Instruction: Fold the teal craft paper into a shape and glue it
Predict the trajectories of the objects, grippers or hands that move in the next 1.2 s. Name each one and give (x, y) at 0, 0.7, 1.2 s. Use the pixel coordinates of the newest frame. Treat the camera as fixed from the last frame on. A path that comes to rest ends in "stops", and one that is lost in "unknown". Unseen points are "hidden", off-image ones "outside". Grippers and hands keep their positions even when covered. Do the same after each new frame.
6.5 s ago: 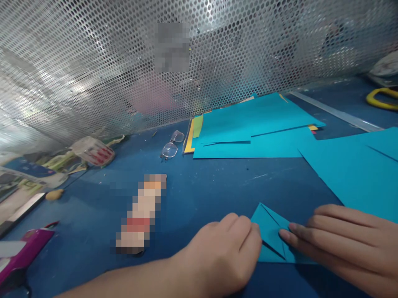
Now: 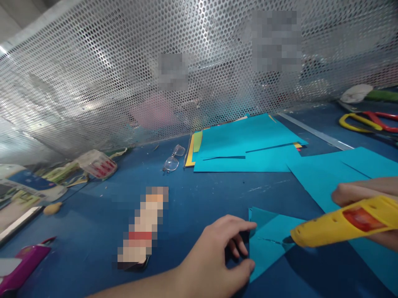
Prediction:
yellow hot glue gun: hidden (343, 219) (325, 235)

